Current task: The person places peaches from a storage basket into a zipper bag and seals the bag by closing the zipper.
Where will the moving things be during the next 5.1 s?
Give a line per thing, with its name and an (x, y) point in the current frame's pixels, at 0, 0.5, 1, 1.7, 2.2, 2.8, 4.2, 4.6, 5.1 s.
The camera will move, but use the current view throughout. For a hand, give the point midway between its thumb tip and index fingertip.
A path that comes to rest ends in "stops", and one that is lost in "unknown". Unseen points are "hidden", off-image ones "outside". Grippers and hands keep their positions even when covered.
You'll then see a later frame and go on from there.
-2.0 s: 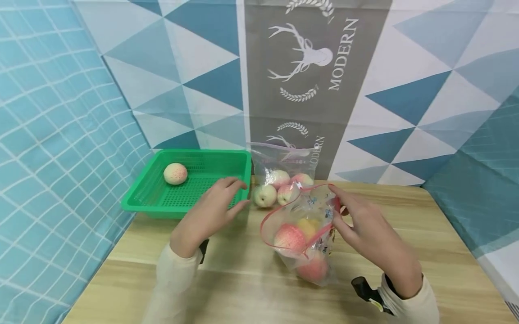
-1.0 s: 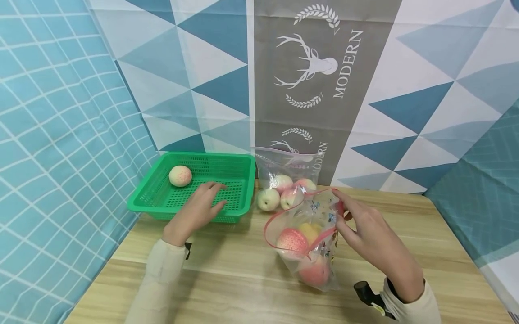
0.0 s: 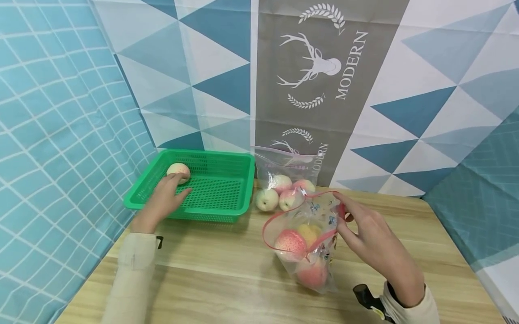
pale yellow and pink peach: (178, 173) (178, 173) (180, 173) (181, 175) (184, 180) (187, 181) (200, 174) (201, 180) (199, 181)
left hand: (184, 184) (174, 180) (174, 174) (174, 174) (174, 176) (182, 179) (193, 174) (195, 179) (193, 180)

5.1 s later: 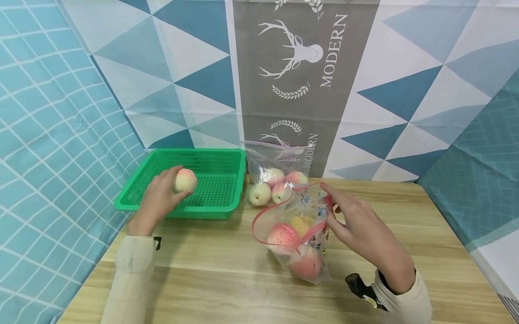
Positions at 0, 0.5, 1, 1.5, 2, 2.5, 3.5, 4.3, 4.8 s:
pale yellow and pink peach: (185, 181) (184, 180) (186, 181) (189, 182) (192, 184) (204, 188) (241, 216) (276, 231) (281, 241)
left hand: (180, 180) (178, 179) (180, 182) (184, 183) (189, 185) (200, 192) (240, 222) (277, 236) (280, 252)

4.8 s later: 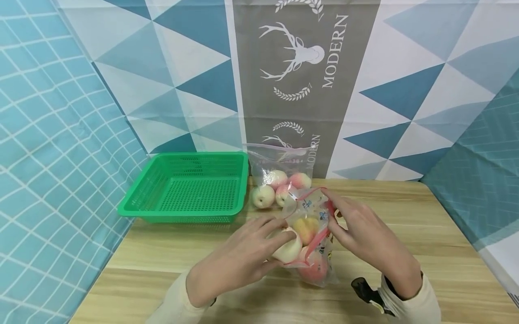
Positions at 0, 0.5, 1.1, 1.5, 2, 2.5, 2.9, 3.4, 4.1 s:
pale yellow and pink peach: (285, 245) (290, 248) (291, 247) (287, 258) (292, 266) (297, 267) (295, 260) (318, 222) (311, 239)
clear red-zipper bag with peaches: (306, 238) (308, 237) (308, 237) (304, 244) (303, 251) (296, 246) (292, 242) (299, 226) (294, 232)
left hand: (285, 256) (288, 262) (281, 251) (274, 223) (271, 223) (259, 211) (252, 205) (251, 204) (250, 200)
right hand: (322, 206) (320, 206) (317, 206) (308, 213) (302, 230) (310, 295) (310, 271) (335, 218) (336, 210)

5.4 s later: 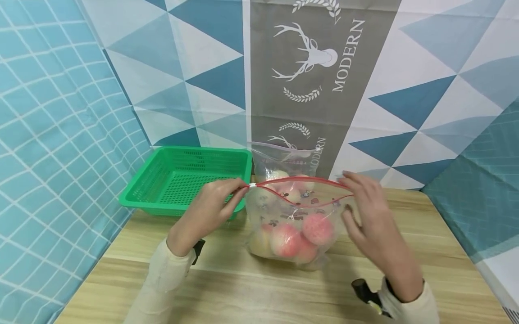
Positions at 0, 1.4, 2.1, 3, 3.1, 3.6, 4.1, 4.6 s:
clear red-zipper bag with peaches: (294, 223) (279, 231) (280, 231) (284, 231) stops
left hand: (245, 195) (240, 203) (240, 203) stops
right hand: (339, 193) (251, 199) (259, 199) (269, 200) (270, 200) (275, 203) (282, 202) (290, 206)

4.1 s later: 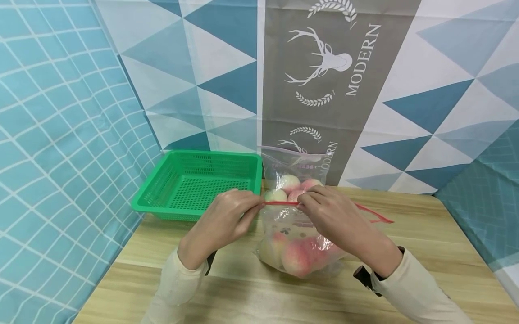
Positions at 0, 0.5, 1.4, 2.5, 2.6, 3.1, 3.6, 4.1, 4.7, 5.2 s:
pale yellow and pink peach: hidden (329, 239) (332, 239) (336, 238) (336, 238) (335, 237) (336, 238) (338, 239) (339, 242) (338, 234)
clear red-zipper bag with peaches: (302, 238) (303, 239) (305, 241) (308, 240) (308, 240) (309, 239) (309, 240) (311, 241) (312, 240) (312, 221)
left hand: (260, 209) (260, 212) (260, 211) (260, 209) (259, 209) (258, 209) (258, 209) (260, 210) (258, 207) (254, 180)
right hand: (299, 208) (307, 212) (317, 213) (343, 217) (345, 216) (354, 214) (369, 217) (384, 223) (386, 224) (366, 187)

